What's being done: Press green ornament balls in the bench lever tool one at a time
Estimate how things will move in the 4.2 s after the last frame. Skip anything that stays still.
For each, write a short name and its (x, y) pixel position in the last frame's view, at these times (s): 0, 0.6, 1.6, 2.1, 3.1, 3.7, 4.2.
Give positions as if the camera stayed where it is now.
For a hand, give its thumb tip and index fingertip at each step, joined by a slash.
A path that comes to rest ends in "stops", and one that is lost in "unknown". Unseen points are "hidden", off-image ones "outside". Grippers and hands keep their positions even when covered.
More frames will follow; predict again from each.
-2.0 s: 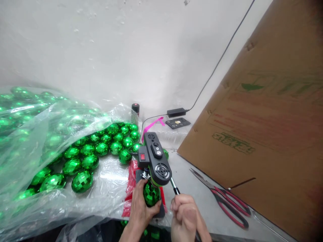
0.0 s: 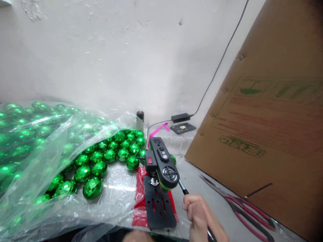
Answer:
green faceted ornament ball: (132, 163) (133, 170) (158, 203) (159, 199) stops
left hand: (146, 211)/(146, 205) (134, 167)/(132, 163) (158, 214)/(149, 191) (162, 207)/(152, 186) (163, 212)/(154, 189) stops
right hand: (192, 201)/(189, 223) (193, 201)/(189, 223) (193, 195)/(189, 216) (195, 198)/(190, 218) (199, 208)/(189, 230) (199, 211)/(190, 233) (197, 211)/(189, 233)

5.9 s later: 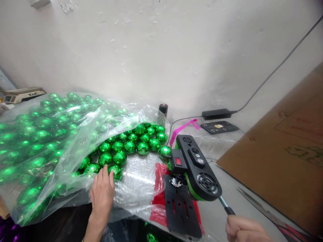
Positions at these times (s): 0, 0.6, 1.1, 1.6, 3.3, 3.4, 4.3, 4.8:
press lever with black grip: hidden hidden (245, 238) outside (242, 236) (242, 235) (241, 238) (231, 238)
green faceted ornament ball: (115, 173) (136, 174) (158, 182) (179, 202) (183, 205) stops
left hand: (112, 172)/(111, 168) (137, 178)/(136, 166) (153, 177)/(152, 175) (178, 213)/(166, 187) (184, 216)/(174, 189) stops

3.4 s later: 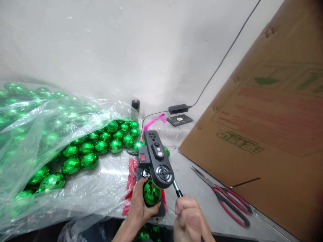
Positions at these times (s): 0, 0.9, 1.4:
press lever with black grip: (186, 207) (186, 209) (180, 211)
right hand: (191, 207)/(178, 227) (189, 211)/(177, 227) (185, 212)/(174, 229)

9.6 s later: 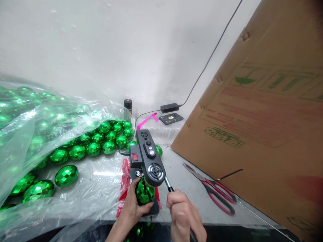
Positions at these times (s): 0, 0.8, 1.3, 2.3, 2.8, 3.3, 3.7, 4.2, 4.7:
press lever with black grip: (179, 208) (179, 208) (178, 207) (184, 203) (184, 204) (183, 205) (185, 204) (184, 208) (183, 207)
green faceted ornament ball: (145, 192) (145, 191) (146, 190) (140, 200) hidden hidden hidden hidden hidden
green faceted ornament ball: (67, 175) (67, 175) (67, 175) (67, 175) (63, 176) (102, 175) (132, 189) (142, 194) (145, 191)
left hand: (148, 202)/(138, 179) (148, 201)/(139, 179) (147, 200)/(139, 179) (144, 213)/(133, 188) (79, 175)/(70, 168) (97, 173)/(99, 167) (132, 190)/(124, 180) (143, 201)/(133, 183) (147, 199)/(139, 179)
right hand: (181, 207)/(171, 222) (177, 209)/(167, 223) (179, 210)/(169, 221) (180, 191)/(174, 215) unknown

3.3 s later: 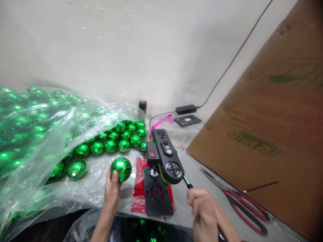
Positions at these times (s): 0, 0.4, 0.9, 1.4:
green faceted ornament ball: (121, 169) (146, 187) (155, 194) (159, 192)
left hand: (115, 167)/(115, 163) (146, 189)/(137, 178) (157, 201)/(146, 182) (161, 200)/(152, 179)

